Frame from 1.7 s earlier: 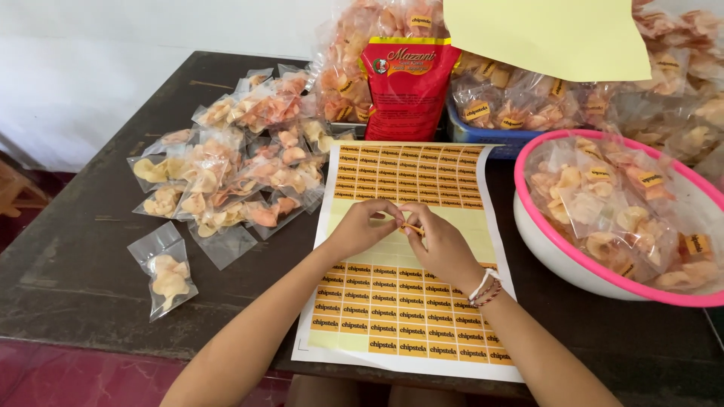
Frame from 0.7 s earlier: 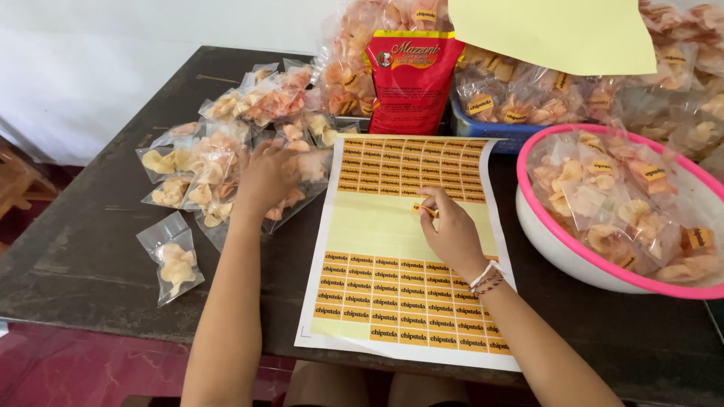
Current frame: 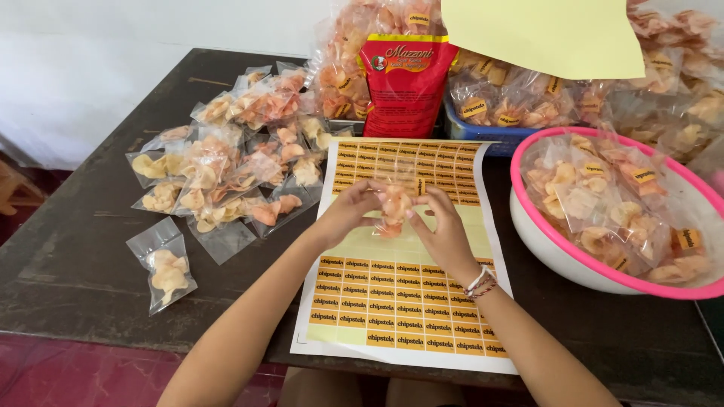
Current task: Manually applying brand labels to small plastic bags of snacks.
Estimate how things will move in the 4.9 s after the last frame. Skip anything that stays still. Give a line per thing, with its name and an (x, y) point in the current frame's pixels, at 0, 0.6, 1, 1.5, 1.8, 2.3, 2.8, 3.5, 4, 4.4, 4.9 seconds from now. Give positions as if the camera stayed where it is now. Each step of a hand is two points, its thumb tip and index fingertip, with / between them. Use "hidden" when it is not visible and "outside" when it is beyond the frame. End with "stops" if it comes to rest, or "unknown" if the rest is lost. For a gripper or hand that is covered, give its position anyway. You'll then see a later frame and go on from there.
small clear bag of orange chips: (394, 205) (389, 210) (395, 202) (395, 207) (397, 209) (397, 210) (400, 209) (404, 210) (407, 210) (404, 206) (403, 206)
left hand: (387, 196)/(392, 187) (389, 193)/(392, 183) (397, 217)/(395, 193) (399, 220)/(401, 198) (400, 226)/(401, 206) (401, 212)/(403, 201) (396, 211)/(401, 201) (396, 212)/(407, 199) (382, 191)/(405, 204) (405, 216)/(407, 202) (396, 211)/(401, 195)
right hand: (408, 210)/(409, 202) (402, 214)/(405, 216) (410, 207)/(410, 206) (404, 211)/(406, 212) (406, 209)/(412, 218) (407, 204)/(406, 213) (411, 202)/(407, 212) (417, 202)/(407, 210) (417, 200)/(408, 204) (409, 202)/(409, 210) (403, 211)/(408, 214)

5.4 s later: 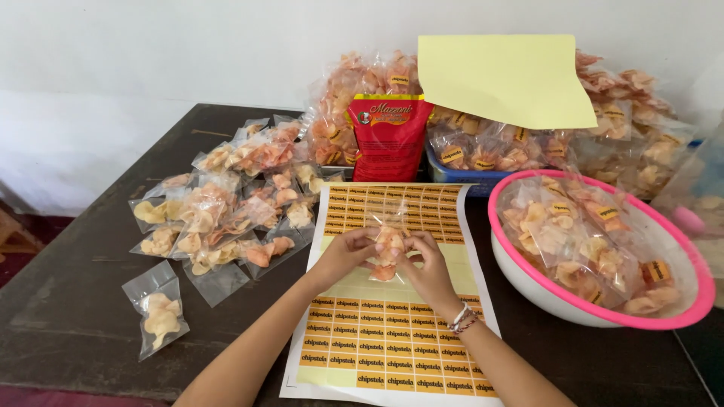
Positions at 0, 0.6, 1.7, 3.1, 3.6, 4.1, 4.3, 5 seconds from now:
small clear bag of orange chips: (388, 244) (385, 251) (392, 262) (399, 254) (391, 246) (403, 251) stops
yellow chipstela sticker: hidden hidden hidden hidden (432, 235) (426, 248) (419, 252) (419, 254)
left hand: (385, 249)/(387, 232) (378, 256)/(375, 249) (383, 256)/(382, 256) (389, 259)/(384, 252) (384, 246)/(378, 242) (392, 254)/(387, 242) (393, 254)/(389, 246) (399, 257)/(394, 253)
right hand: (392, 250)/(397, 254) (387, 254)/(393, 250) (390, 258)/(398, 261) (402, 252)/(402, 246) (428, 242)/(429, 219) (417, 247)/(413, 235) (410, 252)/(411, 237) (406, 258)/(403, 251)

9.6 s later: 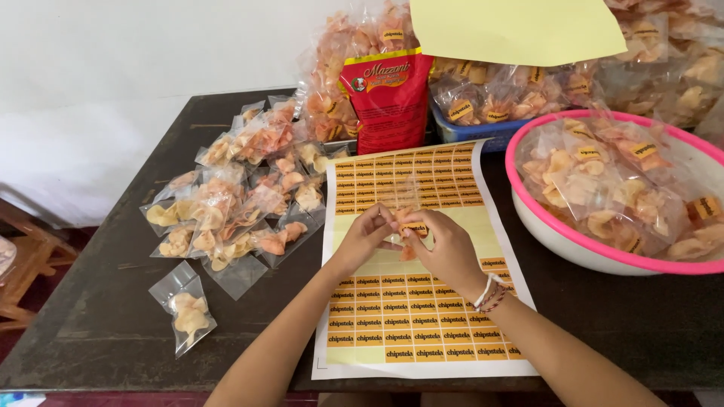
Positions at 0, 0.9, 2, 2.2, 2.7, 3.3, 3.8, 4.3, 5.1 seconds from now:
small clear bag of orange chips: (407, 224) (404, 217) (406, 223) (407, 223) (406, 220) (403, 218) (403, 219) (403, 221) (423, 193)
yellow chipstela sticker: (415, 230) (405, 220) (404, 228) (405, 227) (405, 225) (402, 220) (402, 221) (401, 225) (422, 197)
left hand: (401, 224)/(397, 225) (392, 221)/(386, 221) (395, 220)/(392, 214) (396, 220)/(393, 215) (395, 218)/(392, 214) (401, 228)/(391, 210) (396, 223)/(390, 210) (394, 217)/(397, 204) (385, 207)/(392, 198)
right hand: (406, 229)/(403, 220) (424, 214)/(423, 203) (407, 224)/(409, 215) (409, 221)/(408, 213) (416, 219)/(409, 214) (413, 218)/(409, 210) (414, 218)/(409, 212) (411, 219)/(410, 210) (435, 200)/(435, 181)

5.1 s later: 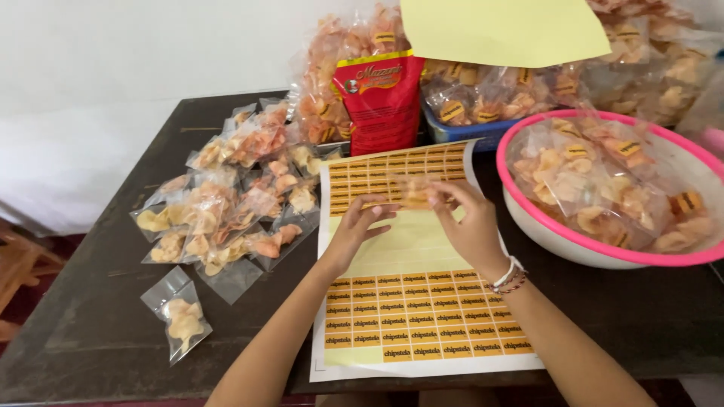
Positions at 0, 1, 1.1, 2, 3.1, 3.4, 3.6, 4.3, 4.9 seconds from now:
small clear bag of orange chips: (416, 192) hidden hidden (635, 197) stops
left hand: (379, 207)/(386, 198) (385, 213)/(384, 203) (384, 212)/(383, 202) (383, 252)/(373, 217) unknown
right hand: (429, 199)/(428, 180) (630, 134)/(675, 117) (613, 137)/(638, 125) (464, 240)/(451, 232) (474, 257)/(465, 259) stops

